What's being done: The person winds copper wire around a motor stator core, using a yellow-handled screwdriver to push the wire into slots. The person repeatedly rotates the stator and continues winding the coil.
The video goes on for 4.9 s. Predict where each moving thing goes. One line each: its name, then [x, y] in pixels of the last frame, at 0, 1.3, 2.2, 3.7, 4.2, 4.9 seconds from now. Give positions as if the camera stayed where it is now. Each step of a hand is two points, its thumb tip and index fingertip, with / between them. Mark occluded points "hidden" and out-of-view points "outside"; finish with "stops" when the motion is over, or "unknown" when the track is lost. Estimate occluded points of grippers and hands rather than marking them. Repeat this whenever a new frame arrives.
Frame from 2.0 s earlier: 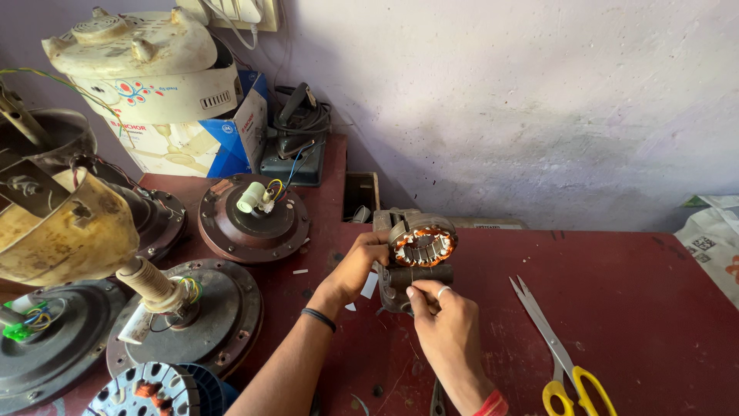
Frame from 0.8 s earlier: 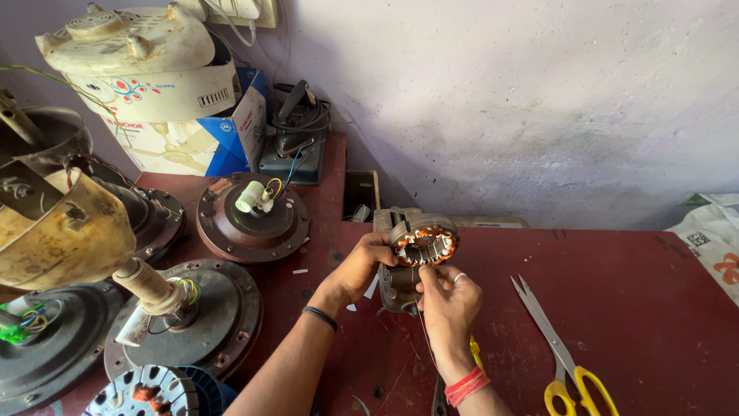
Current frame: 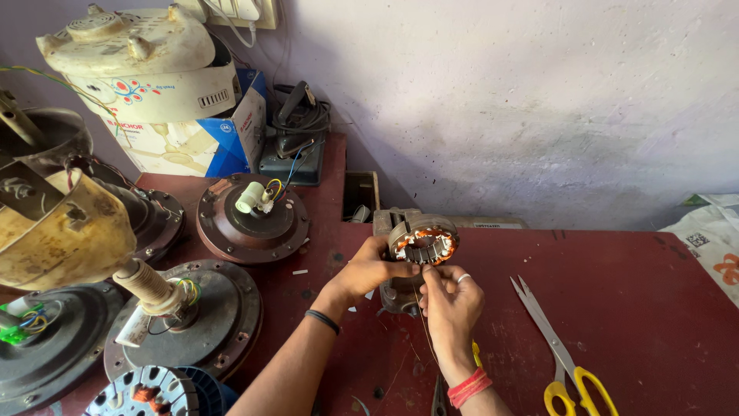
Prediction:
yellow-handled screwdriver: [477, 354] [477, 354] [477, 354] [492, 341] [478, 332] [465, 328]
thin copper wire strand: [419, 306] [424, 309] [408, 320] [399, 334] stops
right hand: [428, 268]/[427, 277] [432, 278]/[433, 282] [406, 339]/[407, 337] [449, 294]/[455, 293] [442, 287]/[448, 286] [434, 278]/[442, 284]

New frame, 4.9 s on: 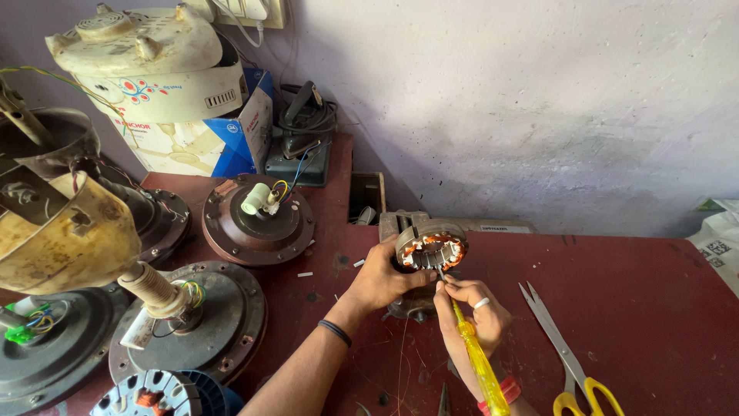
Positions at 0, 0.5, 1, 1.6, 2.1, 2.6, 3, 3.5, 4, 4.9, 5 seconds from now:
yellow-handled screwdriver: [470, 337] [479, 366] [471, 360] [481, 360] [477, 358] [480, 355] [476, 354] [465, 348] [461, 339] [468, 336] [469, 337]
right hand: [439, 284]/[446, 290] [446, 312]/[455, 318] [441, 311]/[446, 309] [449, 309]/[458, 315] [445, 305]/[453, 311] [447, 306]/[456, 312] [445, 304]/[453, 309] [438, 298]/[446, 300] [434, 290]/[441, 292] [440, 284]/[447, 291] [440, 284]/[447, 292]

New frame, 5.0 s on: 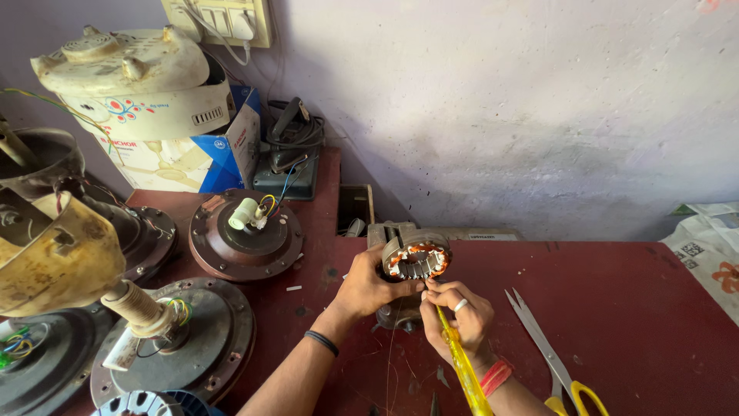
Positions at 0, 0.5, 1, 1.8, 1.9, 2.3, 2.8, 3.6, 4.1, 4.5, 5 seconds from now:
yellow-handled screwdriver: [455, 343] [450, 352] [451, 349] [482, 359] [468, 357] [469, 362] [469, 369] stops
thin copper wire strand: [390, 349] [390, 349] [390, 349] [390, 349] [390, 349] [393, 339] [423, 337] [418, 331] [410, 364] [398, 364] [430, 317]
left hand: [421, 289]/[411, 267] [416, 286]/[405, 263] [418, 287]/[412, 258] [397, 292]/[404, 255] [398, 293]/[406, 260] [409, 292]/[411, 265] stops
right hand: [426, 292]/[432, 300] [424, 304]/[429, 310] [422, 300]/[429, 306] [474, 368]/[490, 363] [464, 355]/[474, 350] [401, 324]/[396, 309] [427, 371]/[428, 369] [404, 318]/[416, 317] outside [424, 341]/[415, 318] [427, 325]/[423, 313]

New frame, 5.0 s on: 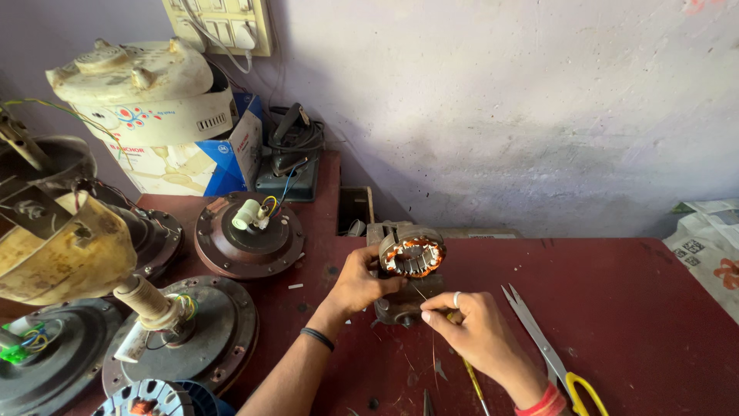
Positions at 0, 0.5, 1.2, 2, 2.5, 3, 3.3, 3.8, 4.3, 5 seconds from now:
thin copper wire strand: [428, 307] [426, 312] [388, 326] [403, 281] [405, 289] [410, 270] [405, 264] [406, 279] [407, 290] [412, 277]
left hand: [404, 284]/[406, 256] [411, 282]/[408, 260] [392, 279]/[405, 255] [378, 272]/[404, 255] [379, 268]/[406, 254] [376, 265]/[408, 255] [374, 262]/[405, 255] [371, 262]/[402, 255] [375, 266]/[397, 263] [380, 268]/[394, 265]
right hand: [426, 314]/[421, 303] [426, 292]/[425, 267] [412, 270]/[416, 258] [410, 259]/[414, 251] [401, 289]/[407, 287] [410, 280]/[413, 272] [405, 271]/[410, 261] [407, 291]/[409, 280] [410, 299]/[411, 290] [416, 280]/[416, 282]

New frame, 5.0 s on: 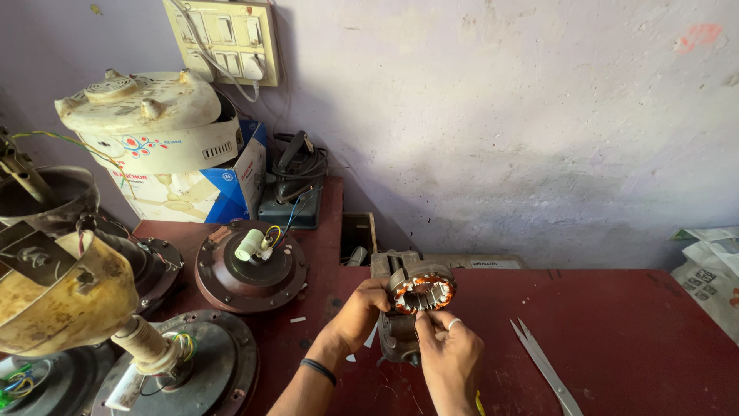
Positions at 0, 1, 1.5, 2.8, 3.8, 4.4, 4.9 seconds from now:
thin copper wire strand: [418, 314] [417, 330] [417, 330] [415, 330] [411, 334] [412, 343] [416, 350]
left hand: [386, 305]/[401, 302] [384, 296]/[403, 299] [381, 294]/[405, 295] [392, 303]/[402, 294] [428, 320]/[421, 291] stops
right hand: [422, 318]/[423, 319] [426, 315]/[429, 312] [424, 314]/[426, 311] [432, 317]/[432, 322] [411, 340]/[416, 333] [414, 356]/[416, 345] [419, 367]/[423, 359]

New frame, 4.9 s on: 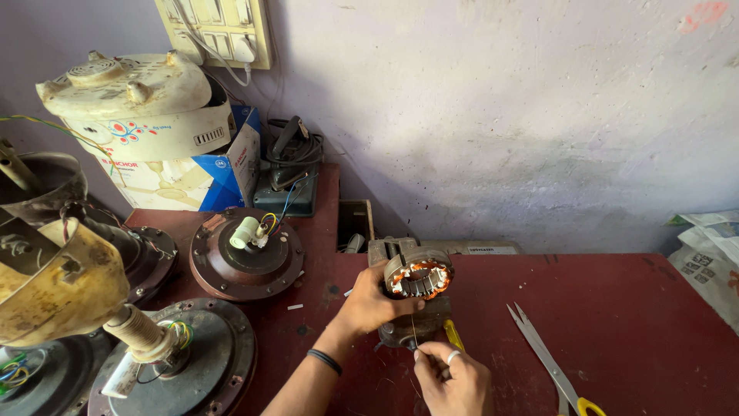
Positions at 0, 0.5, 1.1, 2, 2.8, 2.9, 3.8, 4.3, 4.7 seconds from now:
yellow-handled screwdriver: [460, 347] [460, 347] [460, 347] hidden [469, 349] [513, 338] [469, 377] [459, 370] [453, 359]
thin copper wire strand: [415, 335] [408, 312] [411, 314] [414, 385] stops
left hand: [422, 308]/[418, 276] [384, 299]/[404, 289] [387, 302]/[408, 281] [390, 296]/[405, 288] [423, 302]/[417, 272] [421, 301]/[417, 276] [422, 304]/[421, 281] stops
right hand: [418, 353]/[421, 344] [402, 322]/[409, 307] [412, 328]/[415, 317] [429, 299]/[446, 288] [477, 396]/[481, 396] [484, 372]/[487, 369] [440, 340]/[442, 331] [431, 332]/[434, 325] [428, 320]/[434, 321]

